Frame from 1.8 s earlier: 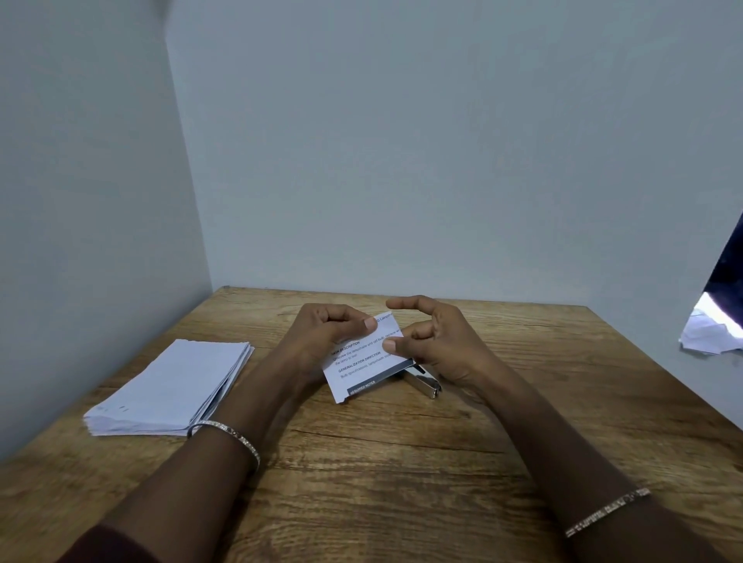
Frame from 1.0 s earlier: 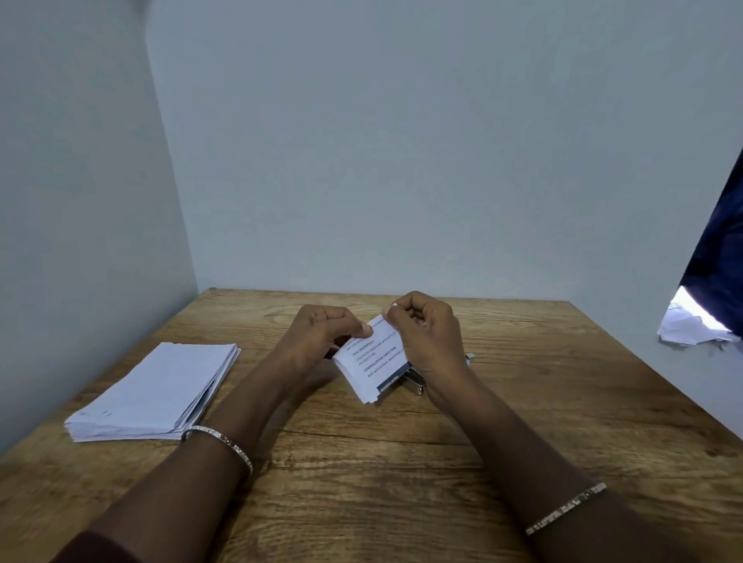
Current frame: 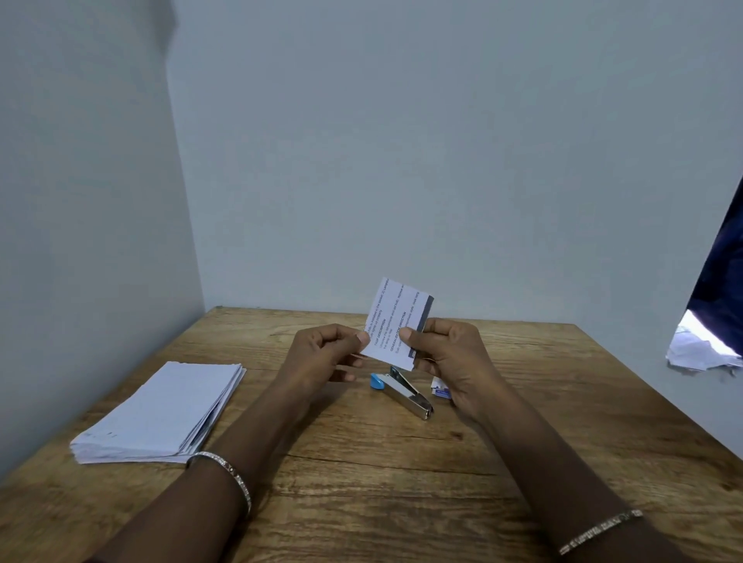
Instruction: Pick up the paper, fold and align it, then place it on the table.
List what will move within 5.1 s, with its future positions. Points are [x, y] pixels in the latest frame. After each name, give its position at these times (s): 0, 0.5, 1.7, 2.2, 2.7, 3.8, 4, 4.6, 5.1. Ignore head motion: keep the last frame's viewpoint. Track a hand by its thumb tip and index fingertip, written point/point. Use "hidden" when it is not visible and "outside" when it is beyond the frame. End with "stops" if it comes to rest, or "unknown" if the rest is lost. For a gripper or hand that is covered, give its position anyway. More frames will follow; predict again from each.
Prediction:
folded printed paper: [396, 323] [388, 372] [377, 326] [362, 324] [357, 316] [378, 317] stops
metal stapler with blue tip: [403, 392] [403, 392] [403, 392] [403, 392] [387, 370] [394, 368] stops
left hand: [367, 336]/[369, 345] [372, 352]/[372, 362] [357, 340]/[366, 348] [344, 336]/[342, 340] [343, 332]/[343, 330] [361, 332]/[364, 326] [361, 334]/[364, 325] [353, 331]/[362, 320] [355, 330]/[362, 319]
right hand: [399, 333]/[398, 328] [394, 329]/[399, 324] [401, 328]/[401, 320] [387, 340]/[400, 324] [379, 374]/[395, 370] [384, 350]/[377, 347] [383, 349]/[379, 350] [387, 345]/[380, 346] [388, 346]/[382, 347]

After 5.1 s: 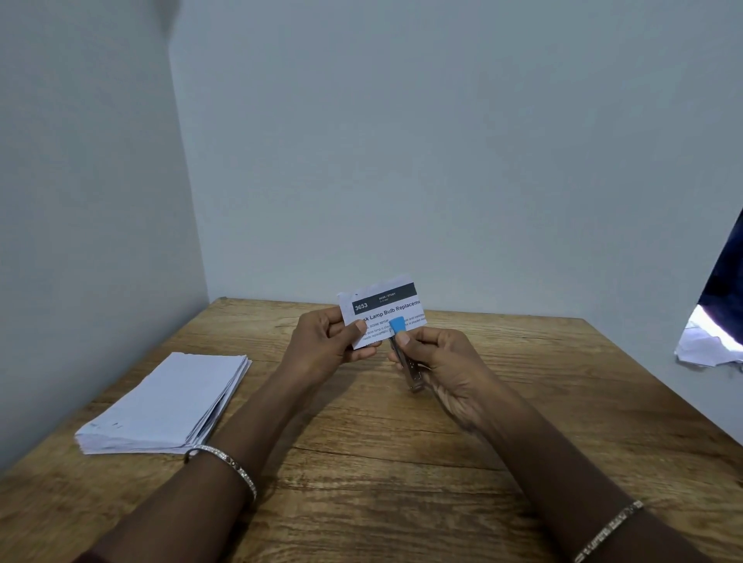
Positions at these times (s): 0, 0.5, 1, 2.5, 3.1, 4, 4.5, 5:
folded printed paper: [382, 311] [377, 312] [374, 312] [362, 313] [375, 329] [382, 347] [386, 344] [378, 337]
metal stapler with blue tip: [405, 358] [406, 356] [410, 355] [416, 390] [422, 388] stops
left hand: [363, 322]/[370, 311] [378, 331]/[376, 319] [373, 332]/[371, 318] [361, 331]/[341, 310] [378, 326]/[350, 300] [385, 327]/[385, 327] [371, 315]/[380, 333] [358, 324]/[365, 313]
right hand: [397, 339]/[390, 339] [393, 339]/[388, 342] [400, 333]/[392, 336] [398, 367]/[421, 359] [400, 331]/[396, 327] [385, 339]/[393, 329] [392, 324]/[394, 321] [400, 318]/[397, 319]

